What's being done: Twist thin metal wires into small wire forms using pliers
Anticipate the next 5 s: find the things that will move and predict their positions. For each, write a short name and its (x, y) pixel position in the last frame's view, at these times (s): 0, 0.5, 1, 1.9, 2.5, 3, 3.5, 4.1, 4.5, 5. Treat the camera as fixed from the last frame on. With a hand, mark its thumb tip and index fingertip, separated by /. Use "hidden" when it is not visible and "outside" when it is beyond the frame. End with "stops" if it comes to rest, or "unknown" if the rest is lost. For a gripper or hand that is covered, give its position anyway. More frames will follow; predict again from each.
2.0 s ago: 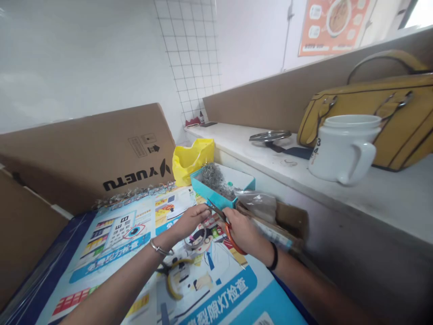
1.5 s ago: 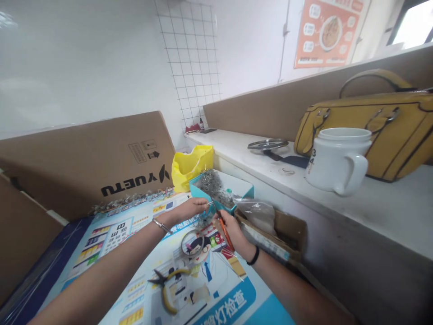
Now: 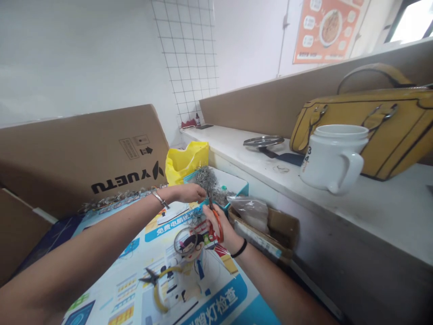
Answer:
bundle of thin wire pieces: (207, 197) (211, 196) (205, 196) (202, 201) (202, 201) (204, 202) (205, 202) (204, 196) (204, 196) (198, 189)
left hand: (201, 201)/(199, 204) (205, 200)/(203, 202) (205, 198)/(204, 204) (202, 204)/(205, 209) (204, 205)/(200, 211) (204, 207)/(207, 211) (205, 205)/(205, 211) (205, 198)/(199, 205) (204, 199)/(199, 203) (195, 193)/(198, 194)
right hand: (205, 207)/(208, 214) (207, 207)/(212, 215) (204, 215)/(206, 217) (202, 221)/(204, 217) stops

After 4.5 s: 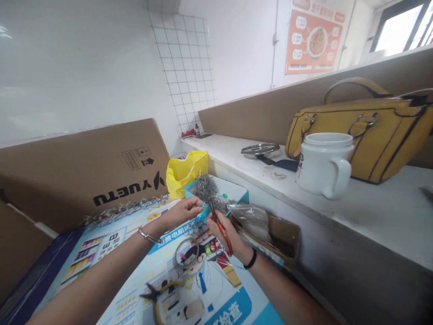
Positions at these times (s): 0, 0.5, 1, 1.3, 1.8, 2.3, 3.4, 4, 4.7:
red-handled scissors: (219, 228) (215, 230) (213, 229) (212, 229) (212, 231) (212, 230) (206, 250) (199, 283) (192, 299)
bundle of thin wire pieces: (204, 205) (198, 198) (198, 199) (197, 200) (197, 200) (197, 201) (185, 217) (169, 254) (165, 264)
left hand: (204, 208)/(199, 212) (195, 202)/(199, 202) (197, 202)/(198, 206) (196, 202)/(197, 208) (196, 203)/(198, 205) (195, 204)/(198, 204) (176, 222)/(184, 218) (159, 259)/(170, 256) (157, 276)/(166, 269)
right hand: (209, 222)/(209, 224) (209, 224)/(206, 232) (208, 223)/(203, 232) (208, 222)/(202, 233) (207, 223)/(200, 234) (208, 222)/(200, 234) (200, 240)/(194, 256) (190, 281)/(192, 299) (180, 301)/(178, 317)

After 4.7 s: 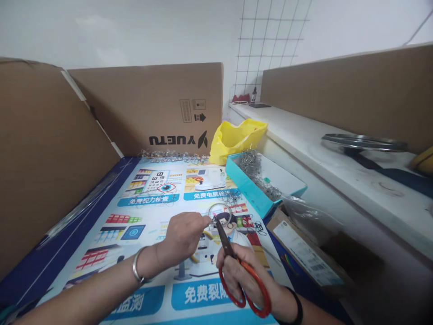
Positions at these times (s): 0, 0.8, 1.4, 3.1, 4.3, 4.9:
red-handled scissors: (234, 263) (237, 266) (244, 258) (268, 234) (239, 269) (239, 269)
bundle of thin wire pieces: (212, 220) (212, 224) (209, 221) (234, 193) (143, 226) (154, 234)
left hand: (204, 227)/(212, 224) (198, 226)/(206, 227) (201, 223)/(206, 221) (232, 197)/(231, 203) (144, 219)/(145, 224) (149, 231)/(152, 232)
right hand: (224, 259)/(217, 267) (236, 258)/(229, 276) (230, 258)/(229, 253) (252, 225)/(254, 229) (160, 246)/(163, 246) (162, 240)/(161, 251)

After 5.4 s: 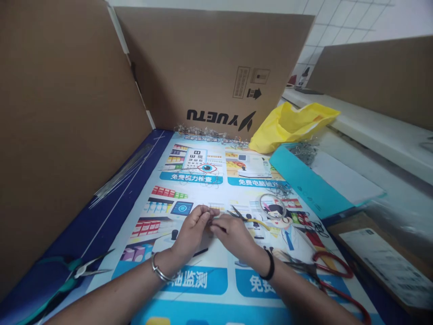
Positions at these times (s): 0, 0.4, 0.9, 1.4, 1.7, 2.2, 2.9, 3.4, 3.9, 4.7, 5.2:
bundle of thin wire pieces: (211, 218) (213, 219) (211, 231) (209, 227) (208, 226) (208, 227) (211, 223) (215, 219) (210, 216) (210, 221) (210, 221)
left hand: (210, 213)/(213, 215) (216, 218)/(219, 228) (220, 235)/(222, 243) (212, 229)/(214, 237) (212, 232)/(215, 234) (206, 234)/(217, 220) (213, 232)/(212, 228) (204, 222)/(211, 223) (200, 212)/(205, 206) (205, 221)/(208, 215) (205, 220)/(207, 225)
right hand: (215, 225)/(212, 233) (215, 221)/(208, 213) (212, 235)/(212, 235) (210, 228)/(209, 231) (207, 230)/(207, 232) (207, 231)/(204, 235) (211, 227)/(211, 232) (215, 222)/(213, 215) (218, 220)/(217, 227) (214, 223)/(219, 238) (214, 225)/(216, 237)

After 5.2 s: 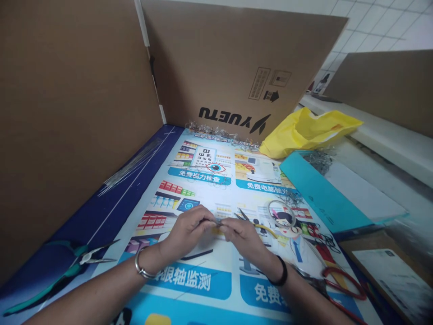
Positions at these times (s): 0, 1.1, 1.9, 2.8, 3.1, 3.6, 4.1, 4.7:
single thin metal wire: hidden hidden (220, 209) (220, 198) stops
left hand: (214, 221)/(215, 226) (205, 226)/(208, 228) (213, 212)/(210, 216) (212, 196)/(211, 199) (207, 193)/(208, 197) (214, 193)/(214, 196) (221, 192)/(218, 196) (222, 194)/(218, 197)
right hand: (222, 227)/(222, 240) (221, 227)/(221, 233) (228, 213)/(224, 218) (229, 203)/(224, 206) (225, 201)/(222, 201) (221, 193)/(223, 194) stops

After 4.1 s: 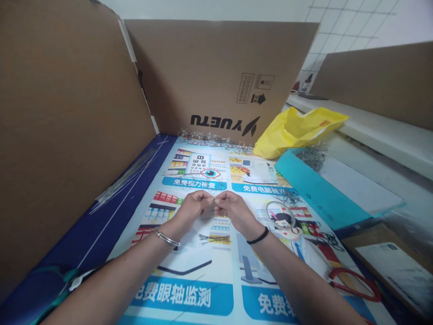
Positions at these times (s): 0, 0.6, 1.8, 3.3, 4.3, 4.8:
yellow-handled pliers: hidden hidden hidden (242, 231) (227, 213) (228, 213)
right hand: (215, 200)/(219, 201) (216, 201)/(219, 202) (214, 203)/(218, 204) (243, 233)/(246, 227) (231, 217)/(231, 204) (233, 217)/(231, 205)

